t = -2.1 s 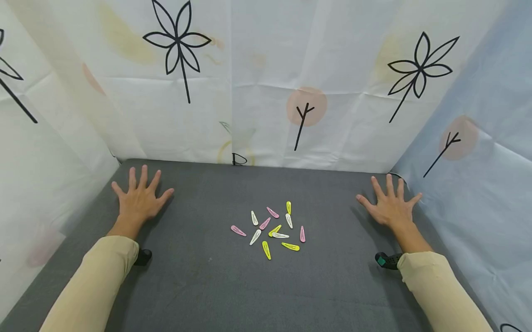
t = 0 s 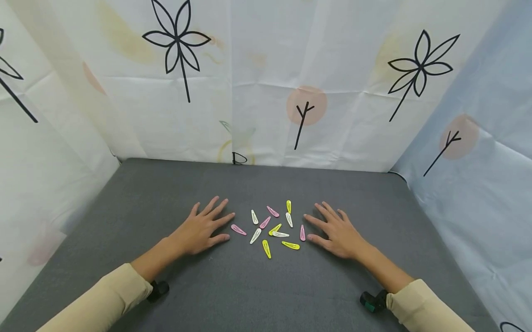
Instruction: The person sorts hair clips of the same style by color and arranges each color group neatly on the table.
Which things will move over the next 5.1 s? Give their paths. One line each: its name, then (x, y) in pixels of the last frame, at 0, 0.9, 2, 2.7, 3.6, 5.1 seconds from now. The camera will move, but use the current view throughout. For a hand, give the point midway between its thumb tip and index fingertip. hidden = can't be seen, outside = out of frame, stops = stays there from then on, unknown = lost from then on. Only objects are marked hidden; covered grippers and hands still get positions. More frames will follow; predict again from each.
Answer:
pink hair clip: (239, 230) (242, 232) (243, 233) (243, 232) (208, 215) (203, 216)
left hand: (230, 227) (233, 239) (240, 233) (243, 232) (206, 217) (256, 216)

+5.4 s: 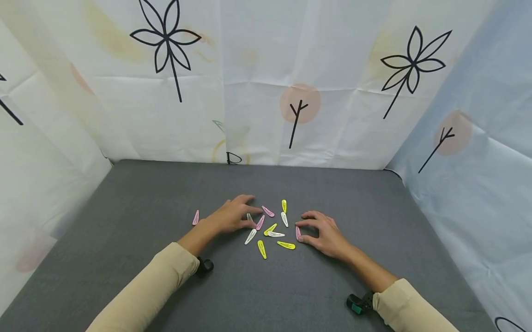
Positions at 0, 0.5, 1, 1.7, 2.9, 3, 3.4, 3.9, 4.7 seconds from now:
pink hair clip: (260, 222) (260, 223) (261, 222) (231, 210) (204, 217) stops
left hand: (257, 220) (260, 224) (262, 224) (231, 212) (204, 218) (206, 216) (239, 211) (264, 214) (267, 217)

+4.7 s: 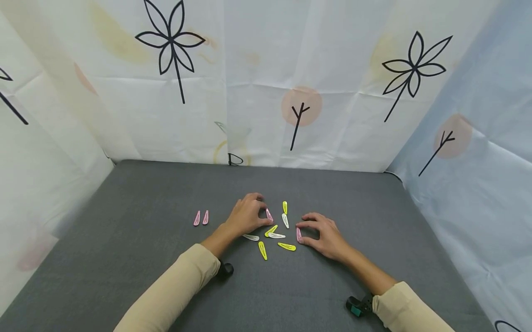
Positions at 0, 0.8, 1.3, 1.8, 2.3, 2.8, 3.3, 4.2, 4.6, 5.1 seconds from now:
pink hair clip: (269, 216) (232, 211) (216, 217) stops
pink hair clip: (299, 235) (299, 235) (299, 235) (298, 234) (298, 234) (298, 233) (296, 228) (229, 214) (224, 217) (223, 218)
left hand: (268, 218) (231, 213) (213, 218) stops
right hand: (298, 235) (297, 236) (297, 235) (297, 233) (298, 235) (295, 235) (292, 230) (226, 216) (219, 219) (220, 219)

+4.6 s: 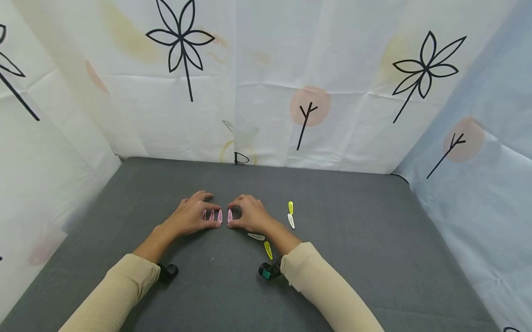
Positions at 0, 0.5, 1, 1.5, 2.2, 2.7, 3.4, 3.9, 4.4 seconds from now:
yellow hair clip: (291, 207) (291, 207) (292, 208) (292, 209) (291, 209) (290, 209) (303, 211) stops
right hand: (225, 217) (226, 217) (266, 206) (291, 207) (294, 213) (288, 207) (300, 209) stops

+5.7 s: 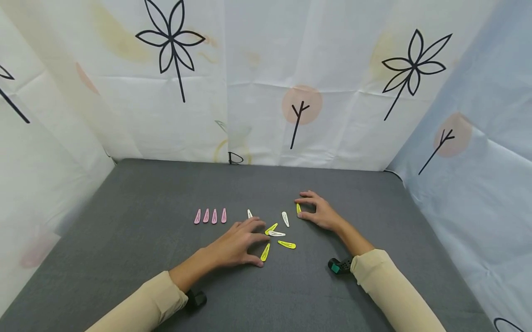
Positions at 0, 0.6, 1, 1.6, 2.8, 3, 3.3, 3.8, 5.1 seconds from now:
yellow hair clip: (265, 253) (243, 248) (207, 242) (195, 240) hidden hidden (194, 239) stops
yellow hair clip: (271, 229) (271, 229) (271, 229) (271, 229) (271, 229) (271, 229) (271, 229) (272, 228) (234, 225)
left hand: (266, 255) (243, 251) (207, 245) (192, 243) (252, 229) (262, 227) (269, 229) (272, 231) (233, 229)

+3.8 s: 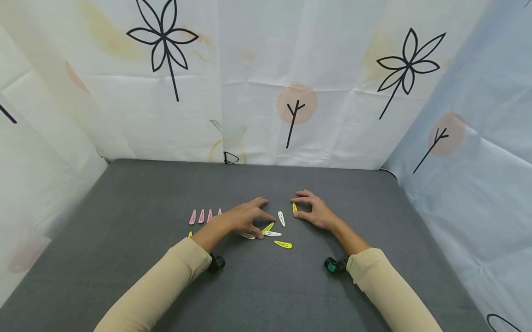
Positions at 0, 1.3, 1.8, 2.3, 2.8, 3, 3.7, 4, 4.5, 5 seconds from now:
yellow hair clip: (268, 228) (229, 225) (204, 237) (200, 239) stops
left hand: (268, 231) (228, 230) (203, 240) (199, 243) (201, 242) (213, 239) (275, 255) (277, 252) (283, 248) (285, 247)

